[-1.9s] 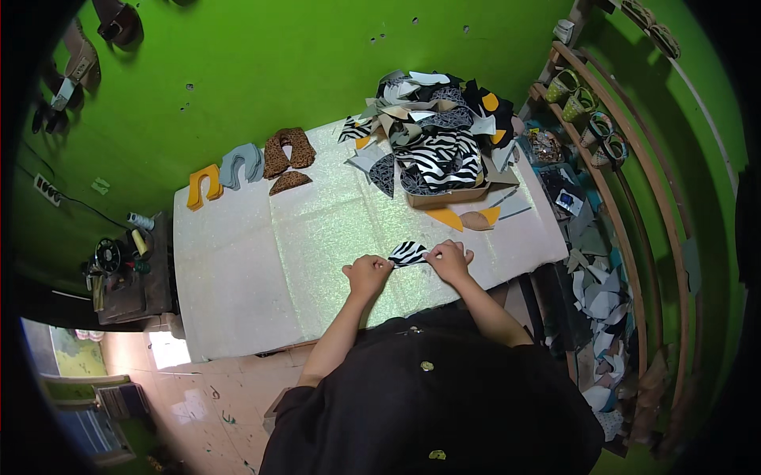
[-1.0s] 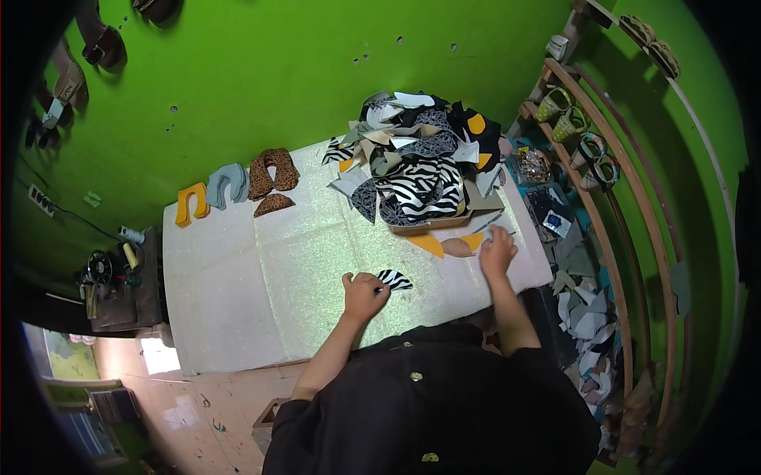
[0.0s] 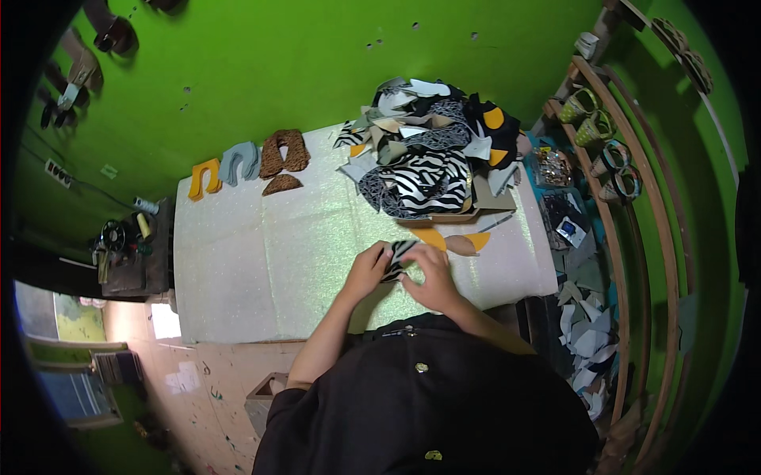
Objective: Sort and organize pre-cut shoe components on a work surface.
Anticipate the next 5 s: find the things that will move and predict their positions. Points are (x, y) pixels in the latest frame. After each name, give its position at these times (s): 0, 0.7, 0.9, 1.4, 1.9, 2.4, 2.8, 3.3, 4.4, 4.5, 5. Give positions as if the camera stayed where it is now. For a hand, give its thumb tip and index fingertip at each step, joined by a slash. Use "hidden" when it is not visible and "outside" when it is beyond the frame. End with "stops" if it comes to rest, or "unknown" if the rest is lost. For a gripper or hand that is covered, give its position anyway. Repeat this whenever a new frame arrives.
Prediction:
stack of zebra-print half-moon pieces: (390, 266) (384, 274) (385, 273) (390, 273) (398, 269) (398, 269) (410, 267) (403, 263) (397, 267) stops
zebra-print half-moon piece: (401, 254) (384, 270) (384, 271) (390, 270) (398, 267) (398, 267) (410, 267) (404, 261) (397, 267) (397, 267) hidden
zebra-print half-moon piece: (496, 221) (496, 221) (496, 221) (496, 221) (496, 221) (493, 233) (478, 260) (407, 272) (396, 293) (394, 282) (392, 270)
left hand: (390, 252)/(393, 252) (372, 286)/(372, 261) (372, 286)/(372, 266) (381, 287)/(378, 273) (379, 279)/(370, 258) (379, 275)/(374, 263) (418, 268)/(416, 248) (400, 281)/(398, 271) (387, 299)/(386, 290) (385, 291)/(380, 279) (396, 287)/(382, 254)
right hand: (405, 275)/(405, 257) (403, 278)/(410, 269) (398, 281)/(405, 266) (405, 283)/(409, 267) (487, 231)/(488, 220) (503, 240)/(503, 229) (485, 266)/(476, 252) (422, 281)/(419, 267) (415, 292)/(415, 286) (412, 284)/(416, 278) (403, 276)/(410, 251)

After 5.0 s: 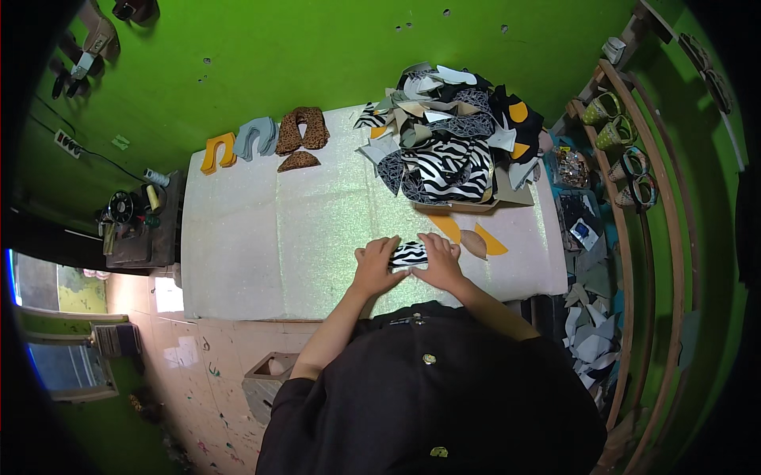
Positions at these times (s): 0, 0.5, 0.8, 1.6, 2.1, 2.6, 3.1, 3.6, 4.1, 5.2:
zebra-print half-moon piece: (521, 175) (521, 175) (521, 175) (505, 190) (417, 249) (411, 254) (411, 254) (413, 254) (422, 257) hidden
zebra-print half-moon piece: hidden hidden hidden (518, 173) (518, 173) (518, 173) (518, 173) (517, 174) (510, 201) (407, 253)
left hand: (407, 273)/(396, 238) (404, 271)/(401, 246) (404, 267)/(404, 261) (409, 261)/(407, 258) (399, 246)/(400, 247) (398, 257)/(396, 250) (407, 271)/(401, 241) (412, 264)/(400, 235) (425, 254)/(422, 242) (399, 270)/(397, 244)
right hand: (416, 262)/(424, 237) (414, 267)/(415, 240) (422, 264)/(420, 253) (510, 208)/(513, 205) (433, 261)/(434, 252) (425, 266)/(426, 258) (429, 264)/(431, 254) (513, 179)/(523, 182) (512, 225)/(510, 223) (421, 259)/(426, 254)

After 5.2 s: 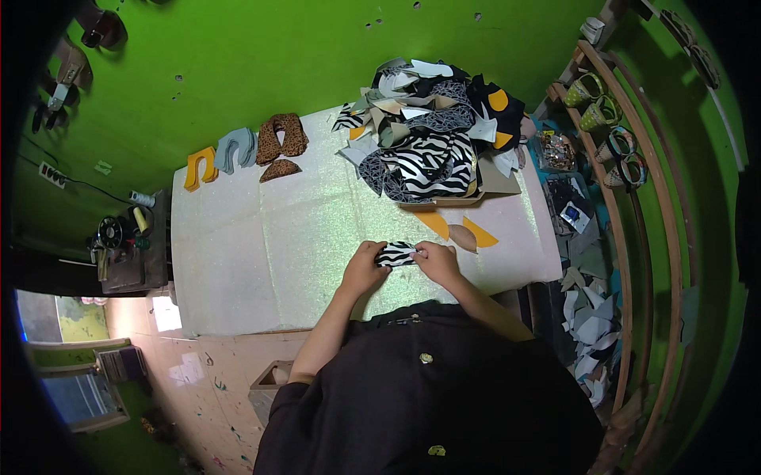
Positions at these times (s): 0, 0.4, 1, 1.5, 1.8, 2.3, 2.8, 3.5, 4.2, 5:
stack of zebra-print half-moon pieces: (396, 256) (402, 254) (401, 257) (402, 257) (403, 258) (401, 264) (397, 258) (381, 253) stops
bunch of large zebra-print shoe uppers: (433, 164) (433, 164) (433, 164) (433, 164) (433, 164) (433, 164) (433, 164) (433, 164) (423, 173) (418, 174)
left hand: (390, 271)/(386, 244) (395, 267)/(386, 246) (395, 273)/(390, 250) (397, 270)/(392, 255) (397, 270)/(397, 252) (397, 274)/(400, 253) (390, 268)/(391, 253) (375, 252)/(374, 244) (382, 198)/(380, 189) (390, 174)/(391, 164)
right hand: (412, 257)/(417, 252) (414, 260)/(418, 242) (415, 266)/(413, 249) (415, 266)/(413, 253) (415, 266)/(411, 251) (409, 267)/(405, 252) (407, 264)/(403, 250) (394, 261)/(389, 248) (417, 162)/(417, 160) (420, 167)/(422, 154)

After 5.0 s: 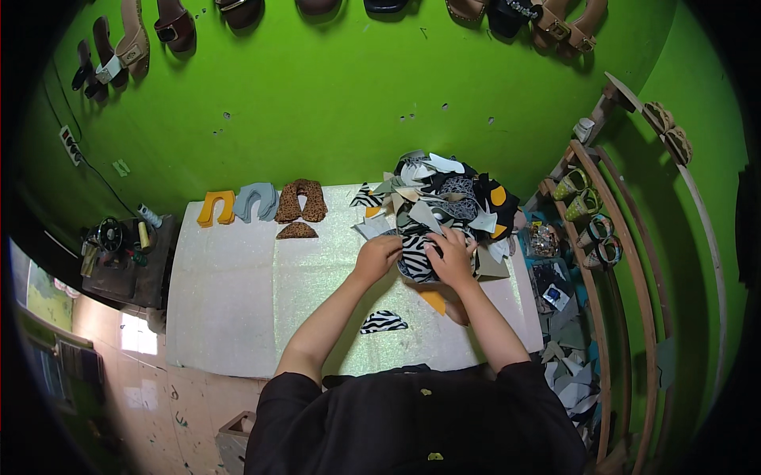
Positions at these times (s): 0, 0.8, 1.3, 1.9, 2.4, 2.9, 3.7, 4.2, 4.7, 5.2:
bunch of large zebra-print shoe uppers: (426, 255) (428, 250) (424, 257) (441, 262) (441, 268) (430, 262) (442, 250) (434, 218) (437, 221) (439, 229)
olive green fabric piece: (410, 223) (410, 223) (419, 222) (417, 220) (416, 220) (425, 225) (434, 227) hidden hidden hidden
left hand: (401, 253)/(404, 245) (394, 259)/(389, 244) (393, 256)/(390, 244) (427, 266)/(430, 249) (427, 272)/(430, 255) (418, 240)/(418, 232) (416, 259)/(435, 226) (414, 207)/(406, 207) (416, 212)/(408, 199) (428, 244)/(422, 203)
right hand: (428, 249)/(431, 238) (427, 263)/(440, 242) (425, 253)/(427, 240) (438, 224)/(438, 214) (436, 232)/(435, 224) (445, 243)/(442, 232) (459, 232)/(451, 221) (457, 251)/(463, 240) (442, 284)/(441, 273) (467, 236)/(469, 232)

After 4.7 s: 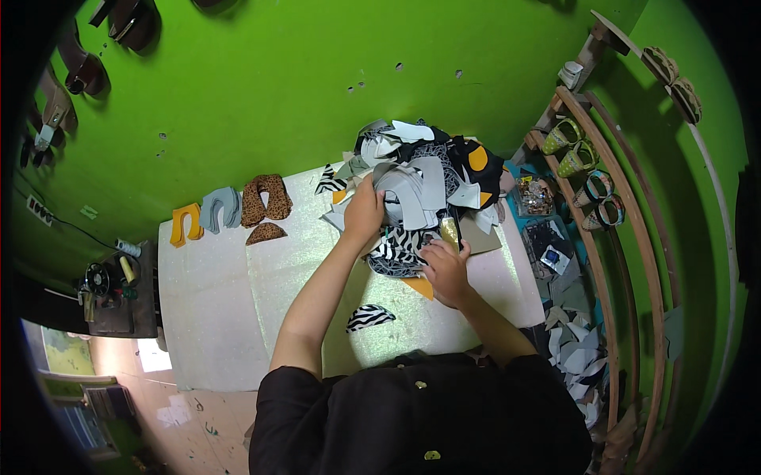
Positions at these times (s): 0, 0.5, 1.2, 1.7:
bunch of large zebra-print shoe uppers: (411, 196) (415, 206) (420, 196) (419, 223)
left hand: (383, 193)/(373, 180) (401, 230)/(387, 185) (390, 200)/(389, 186) (403, 252)/(394, 200)
right hand: (425, 268)/(422, 257) (446, 213)/(447, 208) (453, 225)/(458, 211) (423, 247)/(437, 231)

